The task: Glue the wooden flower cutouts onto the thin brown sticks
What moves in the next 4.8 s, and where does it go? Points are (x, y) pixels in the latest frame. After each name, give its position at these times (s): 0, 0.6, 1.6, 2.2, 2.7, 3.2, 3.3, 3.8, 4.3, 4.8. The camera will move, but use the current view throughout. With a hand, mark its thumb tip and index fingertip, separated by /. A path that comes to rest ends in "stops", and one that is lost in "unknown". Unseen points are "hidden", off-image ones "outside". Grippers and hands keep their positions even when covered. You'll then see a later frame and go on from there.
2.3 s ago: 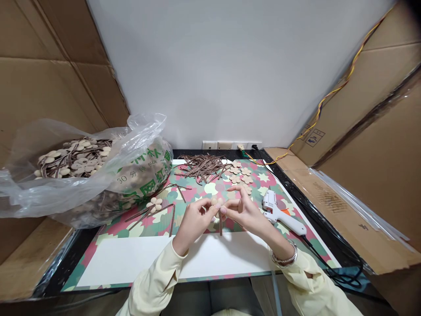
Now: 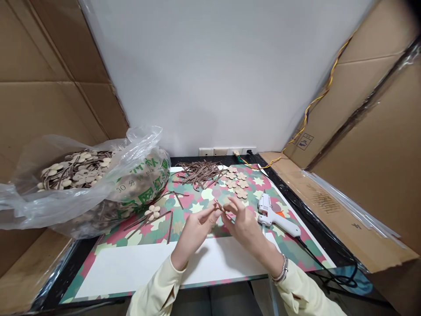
wooden flower with brown stems: (219, 207) (214, 210) (207, 214) (237, 190) (269, 175) (241, 195) (216, 208) (163, 226) (139, 240) (100, 144)
wooden flower with brown stems: (152, 213) (152, 213) (152, 213) (152, 213) (149, 213) (153, 222) (154, 223) (152, 224) stops
left hand: (219, 211)/(220, 204) (210, 210)/(218, 211) (205, 223)/(207, 222) (124, 235)/(130, 223) (149, 213)/(153, 211) (148, 221)/(155, 224) (150, 222)/(156, 224) (140, 226)/(142, 216) (152, 264)/(163, 283) (128, 275)/(142, 282)
right hand: (224, 212)/(225, 199) (257, 203)/(259, 206) (211, 209)/(224, 199) (241, 187)/(252, 181) (273, 173)/(288, 162) (247, 188)/(251, 172) (222, 200)/(226, 181) (166, 219)/(167, 202) (142, 231)/(144, 213) (98, 142)/(97, 136)

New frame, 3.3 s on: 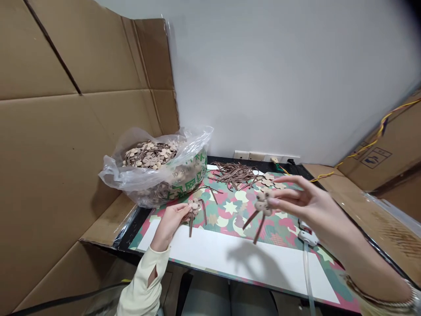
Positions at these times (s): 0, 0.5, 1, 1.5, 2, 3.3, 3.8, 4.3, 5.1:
wooden flower with brown stems: (264, 205) (212, 209) (196, 214) (166, 135) hidden hidden hidden hidden hidden
wooden flower with brown stems: (194, 207) (191, 209) (189, 210) (189, 210) (189, 210) (186, 202) (191, 203) (192, 206) (193, 210)
left hand: (195, 205)/(197, 208) (185, 206)/(186, 199) (201, 238)/(208, 256) (180, 240)/(187, 251) (166, 238)/(166, 261) (180, 206)/(184, 206) (184, 206)/(189, 206) (190, 217)/(194, 212) (252, 250)/(258, 252)
right hand: (274, 198)/(275, 182) (216, 204)/(216, 190) (199, 208)/(199, 194) (165, 134)/(165, 129) (170, 123)/(166, 126) unknown

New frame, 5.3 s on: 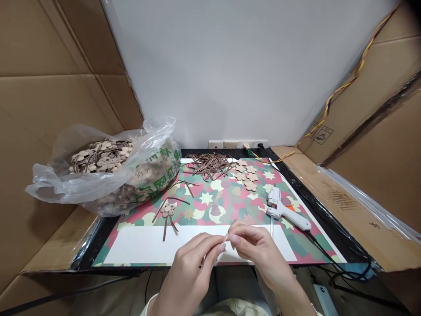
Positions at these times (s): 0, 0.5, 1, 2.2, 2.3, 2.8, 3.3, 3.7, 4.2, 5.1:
thin bent brown stick: (169, 197) (169, 197) (169, 197) (186, 204) (195, 210) (213, 215) (223, 221) (219, 225) (224, 233) (223, 231)
left hand: (220, 248)/(230, 243) (224, 257)/(238, 256) (212, 247)/(213, 247) (176, 207)/(185, 206) (186, 207)/(199, 212) (206, 210)/(216, 217) (216, 218)/(223, 233) (222, 218)/(228, 214) (226, 217)/(236, 230) (228, 230)/(232, 249)
right hand: (231, 236)/(227, 246) (237, 244)/(233, 250) (241, 247)/(236, 250) (179, 204)/(181, 208) (188, 206)/(189, 211) (211, 206)/(210, 214) (214, 211)/(225, 226) (219, 210)/(222, 220) (221, 209)/(224, 219) (219, 212)/(228, 217)

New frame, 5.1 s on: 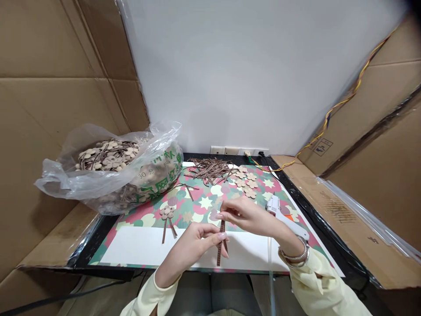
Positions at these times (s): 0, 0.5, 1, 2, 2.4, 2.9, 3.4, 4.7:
thin bent brown stick: (222, 235) (232, 222) (245, 222) (226, 236) (223, 234) (216, 224) (219, 223) (217, 229)
left hand: (227, 234)/(229, 253) (204, 245)/(199, 255) (121, 226)/(123, 226) (229, 222)/(234, 232) (225, 220)/(230, 224) (214, 209)/(218, 212) (217, 212)/(222, 214) (220, 217)/(221, 227)
right hand: (219, 217)/(227, 222) (230, 207)/(240, 216) (247, 203)/(258, 214) (224, 214)/(232, 226) (220, 211)/(227, 222) (219, 226)/(222, 243) (226, 217)/(224, 226) (250, 187)/(253, 192)

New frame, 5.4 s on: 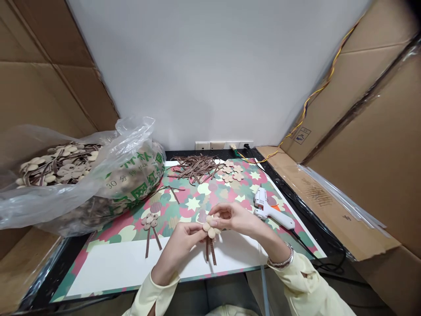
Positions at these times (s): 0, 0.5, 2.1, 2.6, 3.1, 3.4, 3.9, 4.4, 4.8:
thin bent brown stick: (210, 247) (212, 249) (203, 241) stops
wooden flower cutout: (211, 227) (215, 230) (205, 221) stops
white hot glue gun: (268, 210) (268, 210) (299, 220) (241, 238) stops
left hand: (212, 229)/(216, 238) (217, 238)/(220, 243) (204, 221)/(209, 228) (205, 223)/(208, 230) (205, 223)/(209, 229) stops
right hand: (210, 224)/(210, 220) (216, 227)/(217, 228) (278, 224)/(278, 231) (240, 248)/(250, 260) (239, 248)/(250, 258) (240, 251)/(249, 258) (240, 253)/(247, 258) (240, 249)/(252, 261) (239, 251)/(248, 259)

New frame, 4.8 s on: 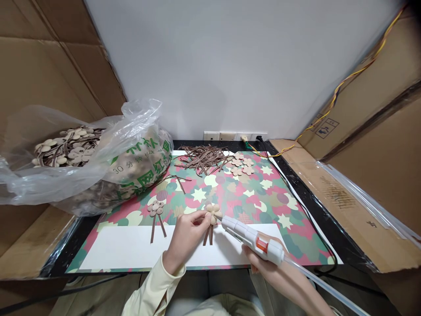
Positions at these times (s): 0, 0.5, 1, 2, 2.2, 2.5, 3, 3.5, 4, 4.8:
wooden flower cutout: (213, 213) (213, 214) (213, 213) (212, 213) (213, 213) (213, 213) (213, 212) (211, 210) (205, 208) (205, 207)
white hot glue gun: (252, 238) (252, 238) (253, 240) (258, 237) (253, 238) (252, 237) (255, 239) (259, 237) (263, 202) (271, 210)
left hand: (211, 215)/(216, 221) (211, 215)/(216, 222) (212, 215)/(215, 223) (212, 216)/(216, 218) (212, 216)/(216, 220) (211, 215)/(216, 219) (212, 215)/(216, 218) (210, 212)/(214, 215) (202, 208)/(207, 217) (202, 209)/(208, 215)
right hand: (245, 247)/(255, 257) (245, 249)/(251, 255) (248, 253)/(255, 258) (251, 249)/(260, 257) (248, 251)/(255, 256) (250, 252)/(253, 256) (252, 254)/(254, 257) (258, 246)/(264, 254) (274, 210)/(268, 205) (218, 218)/(211, 222)

